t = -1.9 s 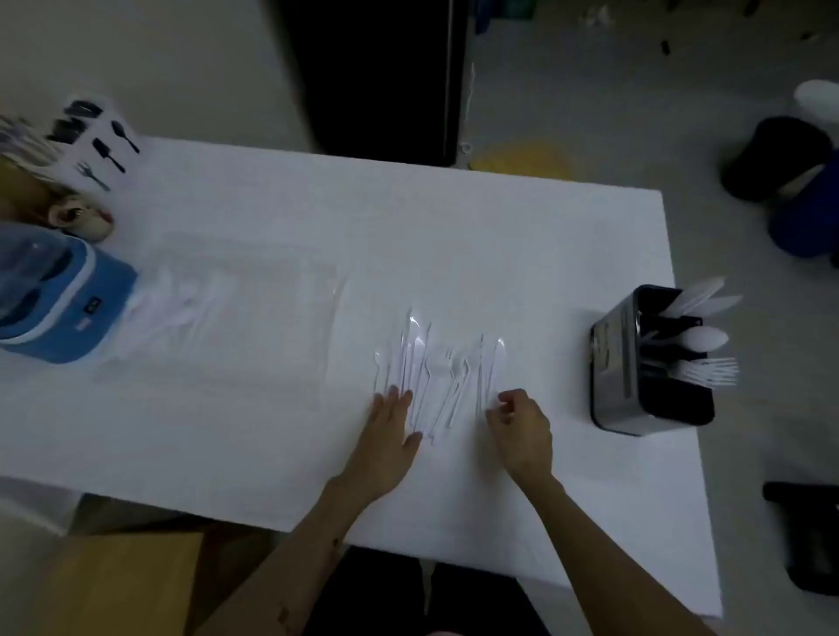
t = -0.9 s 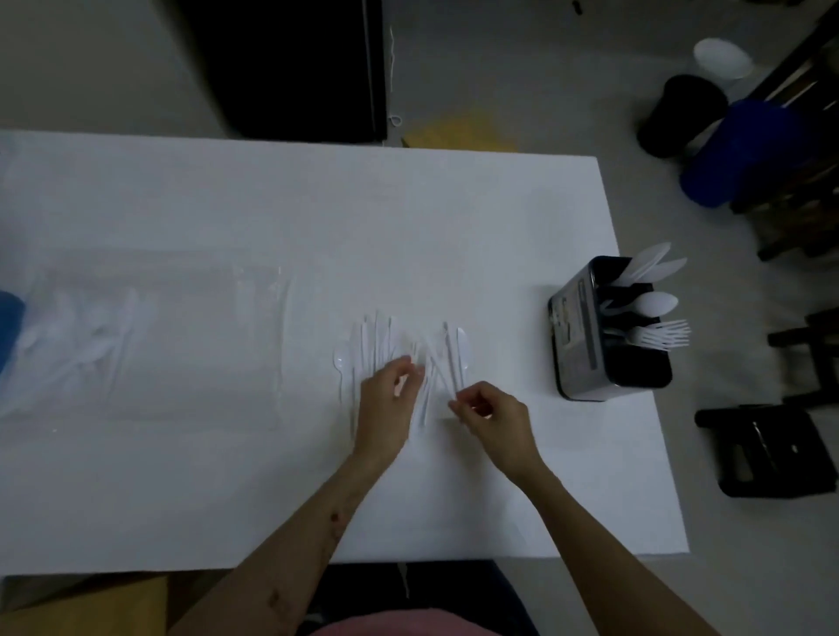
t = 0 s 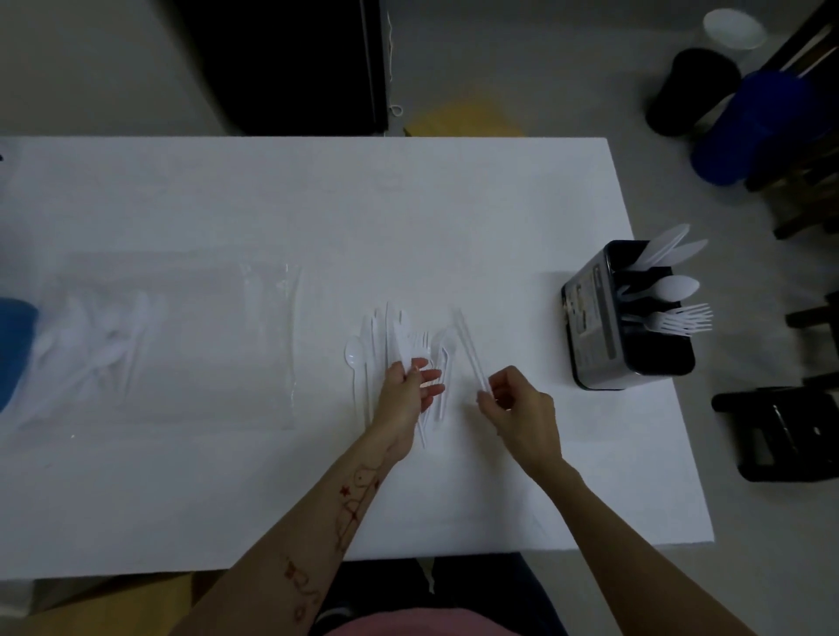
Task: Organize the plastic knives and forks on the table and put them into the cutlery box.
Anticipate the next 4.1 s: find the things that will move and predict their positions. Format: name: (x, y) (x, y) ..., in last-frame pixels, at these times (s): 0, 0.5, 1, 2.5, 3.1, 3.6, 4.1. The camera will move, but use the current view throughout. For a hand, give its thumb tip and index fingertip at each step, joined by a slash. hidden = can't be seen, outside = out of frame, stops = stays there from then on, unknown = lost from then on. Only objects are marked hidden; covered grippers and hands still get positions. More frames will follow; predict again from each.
bunch of white plastic knives: (405, 361) (400, 384) (377, 400) (362, 399) (370, 383) (368, 399) (366, 395)
left hand: (414, 368)/(427, 363) (402, 371)/(411, 367) (376, 387)/(386, 382) (356, 392)/(367, 379) (368, 378)/(372, 369) (361, 388)/(366, 378) (359, 384)/(363, 374)
right hand: (480, 396)/(490, 393) (437, 411)/(435, 402) (463, 384)/(476, 386) (407, 384)/(419, 388) (397, 396)/(402, 393) (420, 387)/(429, 392) (392, 392)/(397, 399)

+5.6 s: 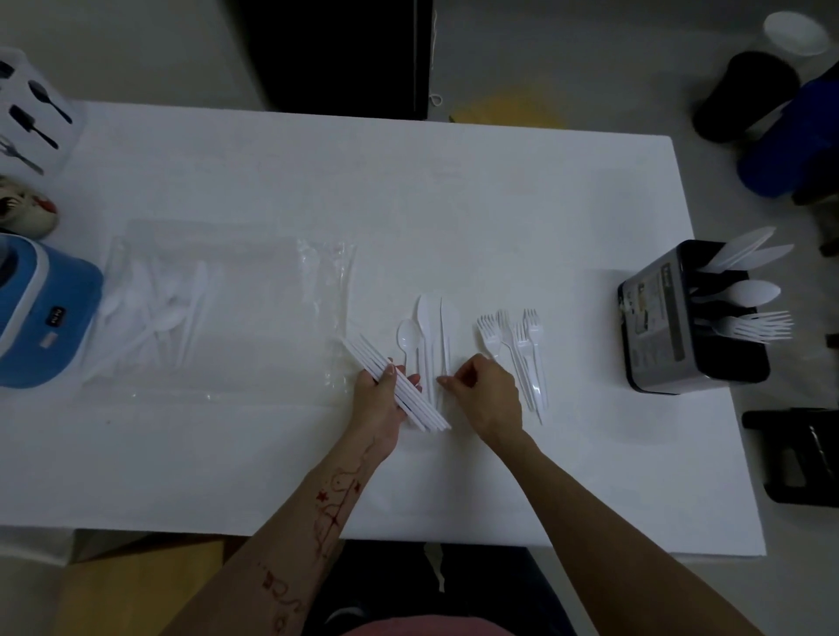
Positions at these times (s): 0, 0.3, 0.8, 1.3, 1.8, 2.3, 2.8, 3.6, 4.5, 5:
bunch of white plastic knives: (396, 383) (401, 383) (393, 382) (398, 385) (400, 385) (399, 381) (392, 383) (400, 377) (396, 380) (372, 390)
left hand: (394, 368)/(397, 363) (410, 370)/(407, 363) (395, 369)/(395, 363) (410, 374)/(405, 366) (409, 369)/(406, 361) (407, 368)/(404, 357) (397, 368)/(395, 359) (409, 361)/(408, 349) (413, 364)/(406, 359) (384, 378)/(375, 368)
right hand: (444, 374)/(458, 378) (460, 374)/(464, 378) (447, 371)/(458, 385) (465, 374)/(475, 377) (457, 366)/(451, 369) (434, 380)/(442, 382) (448, 374)/(451, 381) (434, 391)/(440, 389) (435, 393)/(433, 394) (442, 381)/(453, 386)

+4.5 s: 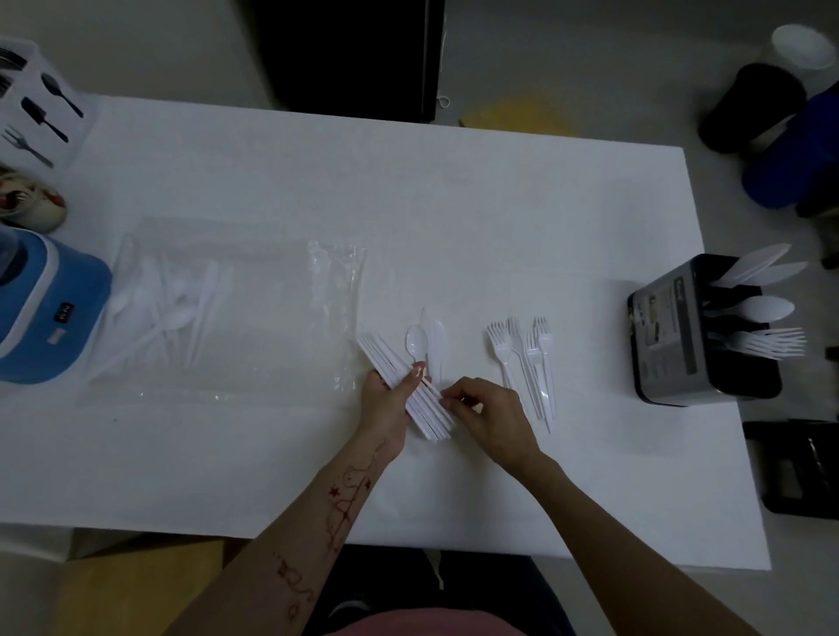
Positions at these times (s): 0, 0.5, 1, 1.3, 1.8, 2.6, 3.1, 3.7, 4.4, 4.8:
bunch of white plastic knives: (406, 386) (382, 395) (404, 388) (403, 388) (400, 388) (397, 390) (415, 389) (401, 392) (403, 386) (406, 385)
left hand: (424, 371)/(417, 364) (394, 384)/(384, 372) (417, 379)/(406, 367) (417, 383)/(410, 366) (414, 377)/(410, 366) (412, 381)/(404, 367) (427, 381)/(424, 372) (416, 380)/(407, 370) (416, 374)/(409, 367) (425, 376)/(414, 360)
right hand: (445, 399)/(443, 401) (451, 387)/(462, 393) (443, 400)/(449, 398) (444, 403)/(448, 406) (437, 402)/(442, 398) (472, 389)/(476, 393) (454, 398)/(459, 394) (460, 386)/(465, 384) (446, 402)/(453, 408) (449, 393)/(456, 394)

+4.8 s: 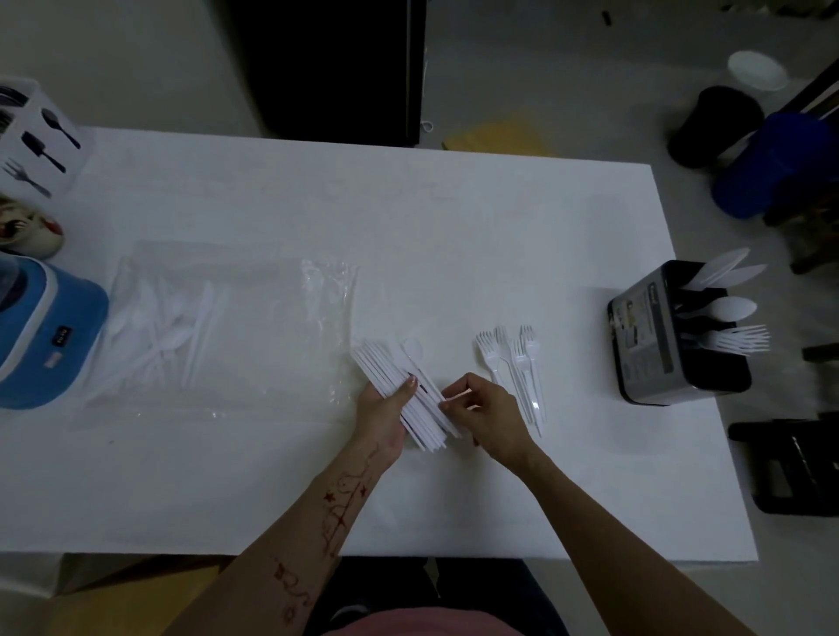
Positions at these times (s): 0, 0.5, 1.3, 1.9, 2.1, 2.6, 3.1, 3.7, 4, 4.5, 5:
bunch of white plastic knives: (400, 396) (450, 371) (704, 187) (704, 231) (699, 246) (693, 269) (707, 263) stops
bunch of white plastic forks: (513, 367) (513, 367) (513, 367) (513, 367) (513, 367) (513, 367) (513, 367) (513, 367) (520, 358) (560, 354) (560, 354)
white plastic spoon: (414, 354) (414, 354) (414, 354) (414, 354) (414, 354) (414, 354) (414, 354) (424, 361) (476, 365) (456, 373) (540, 336)
left hand: (418, 385)/(407, 371) (466, 361)/(466, 353) (746, 203)/(722, 172) (734, 241)/(707, 225) (714, 256)/(706, 241) (714, 293)/(681, 249) (591, 334)/(571, 296) (432, 390)/(421, 383) (487, 394)/(472, 390) (471, 394)/(458, 394) (536, 366)/(532, 358)
right hand: (442, 400)/(449, 401) (487, 388)/(482, 378) (741, 230)/(753, 232) (731, 247)/(743, 239) (732, 249)/(741, 231) (739, 275)/(730, 234) (685, 270)/(693, 232) (514, 410)/(495, 389) (515, 408)/(510, 405) (505, 391)/(531, 375) (565, 332)/(560, 332)

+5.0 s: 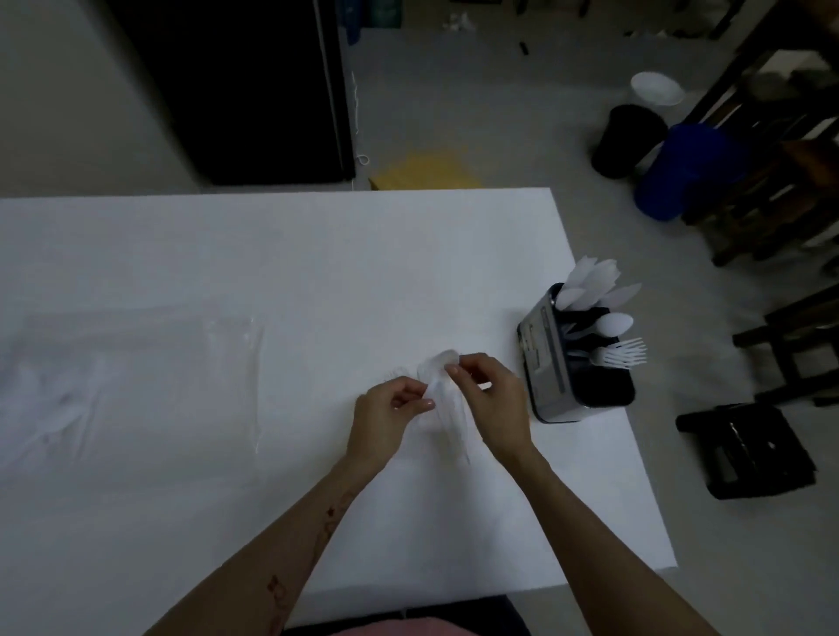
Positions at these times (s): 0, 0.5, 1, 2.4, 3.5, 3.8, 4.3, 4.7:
bunch of white plastic forks: (452, 417) (452, 417) (452, 417) (452, 417) (397, 424) stops
white plastic spoon: (439, 371) (650, 284) (595, 319) stops
left hand: (433, 404)/(430, 396) (582, 325)/(605, 297) (480, 353)/(487, 339) (399, 413)/(412, 413) (404, 414)/(418, 419) (401, 417)/(411, 419) (398, 425)/(408, 427) (397, 430)/(410, 431)
right hand: (454, 368)/(450, 367) (689, 279)/(679, 287) (592, 330)/(602, 306) (420, 437)/(429, 441) (423, 442)/(432, 442) (444, 424)/(460, 427) (454, 436)/(460, 431) (448, 439)/(457, 437)

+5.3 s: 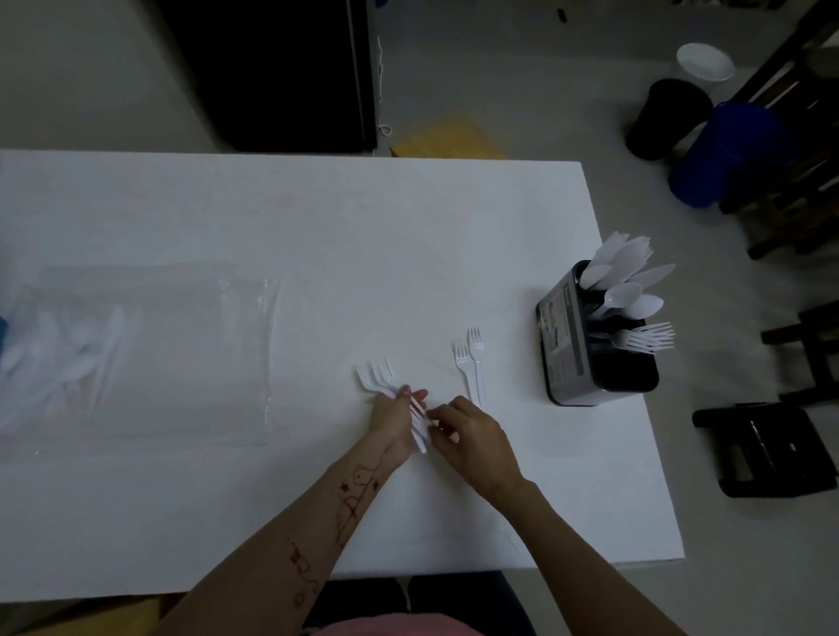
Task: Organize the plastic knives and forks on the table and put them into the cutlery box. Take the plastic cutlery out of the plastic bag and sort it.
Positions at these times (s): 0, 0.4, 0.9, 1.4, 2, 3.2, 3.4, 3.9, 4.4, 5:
bunch of white plastic forks: (399, 400) (407, 395) (411, 401) (410, 402) (415, 401) (655, 299) (651, 299) (635, 335) (626, 339) (626, 339)
left hand: (408, 392)/(423, 397) (416, 394)/(423, 397) (419, 395)/(439, 403) (424, 401)/(432, 403) (424, 399)/(436, 398) (647, 315)/(661, 288) (648, 321)/(653, 301) (619, 344)/(623, 303) (574, 343)/(570, 308) (267, 400)/(238, 372)
right hand: (430, 428)/(431, 423) (473, 399)/(484, 399) (446, 415)/(450, 428) (473, 396)/(484, 399) (444, 428)/(451, 436) (664, 310)/(682, 293) (659, 315)/(672, 299) (647, 346)/(641, 319) (641, 331)/(629, 298) (364, 388)/(345, 365)

